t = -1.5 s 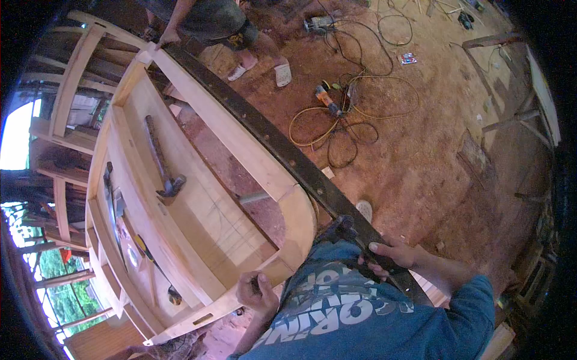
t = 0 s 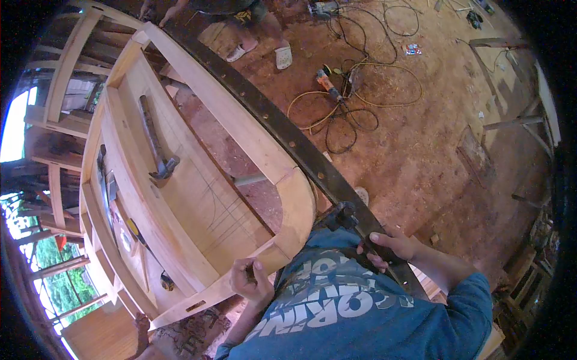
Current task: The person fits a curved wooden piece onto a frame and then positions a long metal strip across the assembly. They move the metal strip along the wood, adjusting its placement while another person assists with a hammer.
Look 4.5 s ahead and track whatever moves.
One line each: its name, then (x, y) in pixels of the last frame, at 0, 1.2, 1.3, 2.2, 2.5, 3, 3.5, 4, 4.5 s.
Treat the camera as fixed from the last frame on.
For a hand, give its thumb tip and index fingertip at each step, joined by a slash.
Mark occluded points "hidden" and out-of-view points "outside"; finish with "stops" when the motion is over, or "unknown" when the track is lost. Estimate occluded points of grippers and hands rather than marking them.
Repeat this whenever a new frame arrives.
long metal bar clamp: (298, 151) (284, 129) (284, 129) (295, 145) (293, 143) (292, 141) (295, 141) (296, 138) (302, 146)
left hand: (255, 261)/(254, 262) (256, 261)/(255, 264) (257, 261)/(256, 264) (255, 261)/(256, 266) (322, 277)/(320, 258) (372, 237)/(376, 235) (369, 233)/(371, 230) (369, 234)/(368, 235) (227, 274)/(223, 267)
right hand: (372, 235)/(361, 252) (372, 238)/(362, 251) (373, 238)/(362, 252) (373, 236)/(362, 253) (373, 238)/(361, 252) (373, 230)/(368, 212) (389, 229)/(377, 224) (395, 291)/(396, 270) (392, 298)/(392, 275)

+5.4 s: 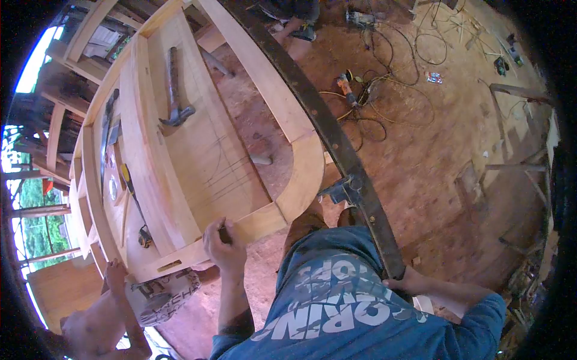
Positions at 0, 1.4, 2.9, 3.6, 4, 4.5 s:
right hand: (381, 285)/(380, 269) (382, 284)/(380, 265) (383, 263)/(387, 245) (381, 276)/(385, 257) (382, 278)/(385, 265) (380, 282)/(383, 269)

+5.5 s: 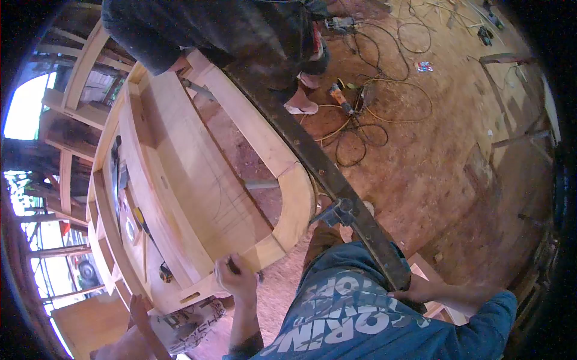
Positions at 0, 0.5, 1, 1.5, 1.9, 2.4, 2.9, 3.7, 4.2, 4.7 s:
long metal bar clamp: (307, 151) (306, 147) (313, 139) (308, 134) (313, 136) (312, 137) (311, 137) (314, 139) (316, 139) (307, 136)
right hand: (387, 298)/(386, 278) (388, 297)/(387, 278) (395, 293)/(396, 279) (393, 288)/(393, 276) stops

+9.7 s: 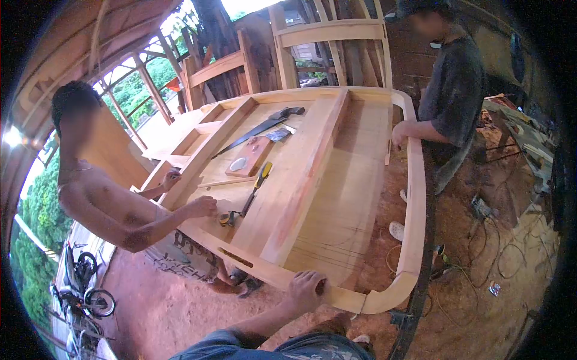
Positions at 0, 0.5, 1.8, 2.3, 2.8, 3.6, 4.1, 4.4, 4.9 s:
long metal bar clamp: hidden (423, 262) (412, 270) (413, 272) (415, 271) (409, 273) (407, 273) (408, 274) (415, 270)

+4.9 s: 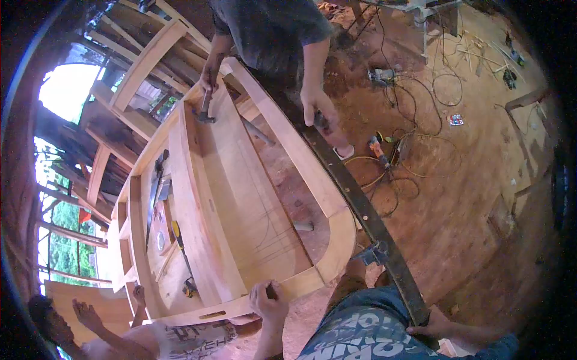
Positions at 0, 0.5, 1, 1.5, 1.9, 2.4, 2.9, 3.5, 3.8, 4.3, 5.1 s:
long metal bar clamp: (353, 193) (355, 189) (360, 187) (368, 194) (339, 196) (223, 229) (202, 240) stops
left hand: (273, 283)/(272, 285) (274, 285)/(271, 285) (276, 284)/(272, 284) (277, 285)/(273, 285) (263, 293)/(265, 292) (250, 324)/(260, 327) (327, 323)/(325, 324) (323, 304)/(325, 307) (332, 321)/(329, 322) (321, 309)/(322, 312) (328, 310)/(327, 313)
right hand: (407, 332)/(409, 321) (409, 331)/(411, 321) (406, 333)/(410, 326) (407, 358)/(409, 349) (342, 353)/(345, 344) outside/(227, 355) (393, 293)/(400, 286) (425, 273)/(428, 270) (419, 254)/(420, 255) (420, 276)/(425, 275) (419, 275)/(424, 280)

